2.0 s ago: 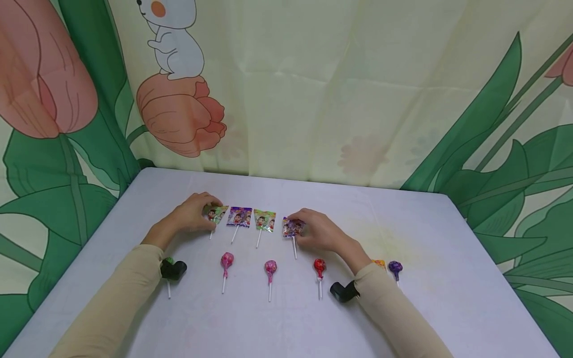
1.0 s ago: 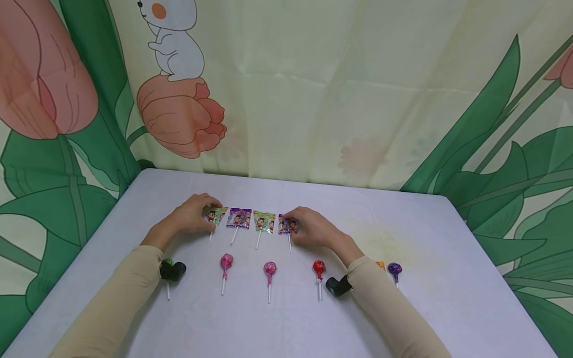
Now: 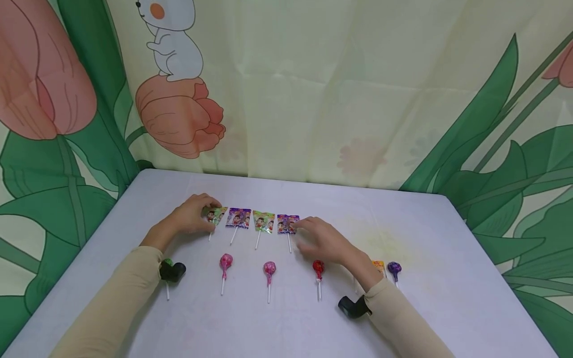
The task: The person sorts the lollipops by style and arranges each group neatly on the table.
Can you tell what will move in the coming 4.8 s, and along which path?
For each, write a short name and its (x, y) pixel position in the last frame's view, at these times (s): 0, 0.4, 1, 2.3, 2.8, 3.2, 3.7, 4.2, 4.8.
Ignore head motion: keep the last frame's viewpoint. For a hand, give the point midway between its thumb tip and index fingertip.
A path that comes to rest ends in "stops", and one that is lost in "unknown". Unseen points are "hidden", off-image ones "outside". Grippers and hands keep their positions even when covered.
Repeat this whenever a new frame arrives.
right hand: (298, 237) (307, 245) (311, 250) (330, 256) (337, 256) (344, 257) (353, 262) (363, 267) (373, 275)

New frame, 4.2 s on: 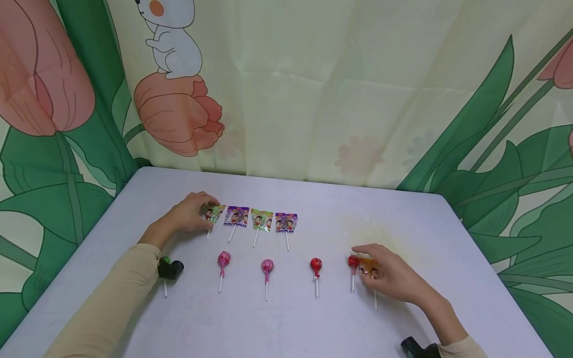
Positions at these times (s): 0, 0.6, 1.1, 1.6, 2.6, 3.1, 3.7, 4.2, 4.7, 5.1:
orange flat-wrapped lollipop: (370, 268) (372, 272) (372, 273) (371, 272) (372, 265) (369, 258) (363, 250) (358, 246) (351, 240) (345, 237)
right hand: (360, 265) (370, 273) (373, 273) (373, 272) (373, 265) (371, 259) (363, 252) (359, 249) (353, 242) (346, 240)

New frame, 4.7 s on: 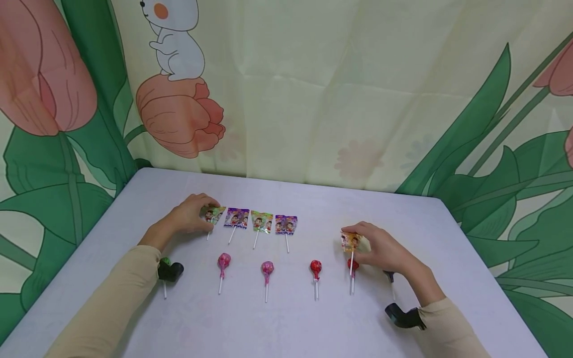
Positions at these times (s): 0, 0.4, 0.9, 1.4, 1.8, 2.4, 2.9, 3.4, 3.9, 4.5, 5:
orange flat-wrapped lollipop: (351, 242) (345, 239) (338, 237) (330, 233) (324, 230) (313, 228) stops
right hand: (352, 244) (346, 242) (339, 239) (331, 235) (325, 233) (316, 229) (312, 230) (313, 232) (307, 239) (291, 247) (270, 256)

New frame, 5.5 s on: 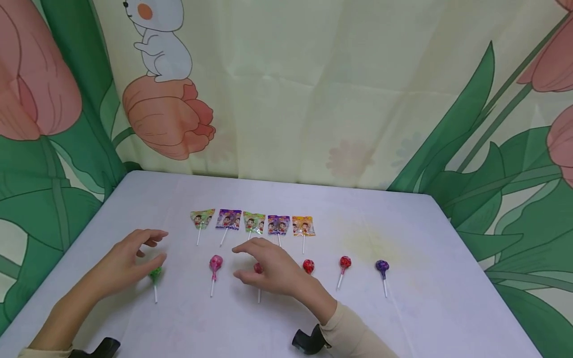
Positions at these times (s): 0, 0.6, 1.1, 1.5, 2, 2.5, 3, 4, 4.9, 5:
green ball lollipop: (156, 273) (156, 273) (154, 267) (154, 267) (170, 259) (196, 256) stops
left hand: (167, 248) (160, 265) (160, 268) (159, 270) (175, 263) (201, 259) stops
right hand: (236, 264) (216, 267) (214, 264) (215, 264) (216, 265) (216, 266) (215, 262) (218, 257) (241, 262) (244, 262)

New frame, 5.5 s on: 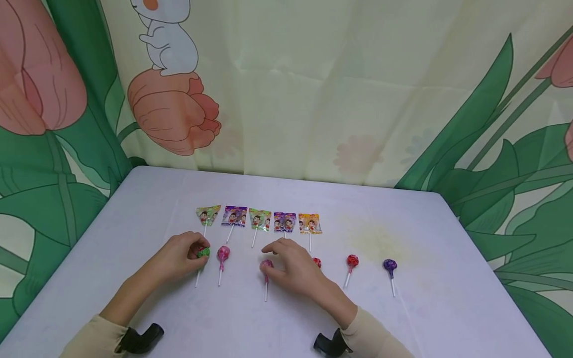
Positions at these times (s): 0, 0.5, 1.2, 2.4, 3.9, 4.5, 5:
pink ball lollipop: (267, 266) (266, 266) (266, 266) (245, 255) stops
right hand: (265, 261) (267, 266) (266, 268) (245, 257) (279, 260) (301, 258) (313, 261)

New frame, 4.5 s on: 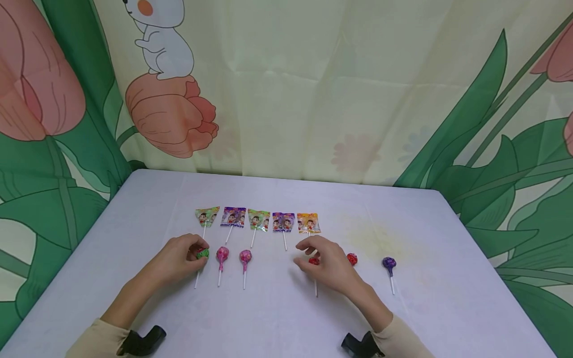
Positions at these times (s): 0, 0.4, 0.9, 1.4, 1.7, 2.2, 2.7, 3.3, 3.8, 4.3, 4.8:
red ball lollipop: (314, 262) (314, 261) (314, 262) (313, 262) (303, 257) (285, 252) (272, 253) (264, 254) stops
right hand: (299, 257) (311, 260) (312, 265) (311, 265) (302, 260) (284, 255) (270, 256) (262, 257) (265, 257) (279, 259) (293, 259)

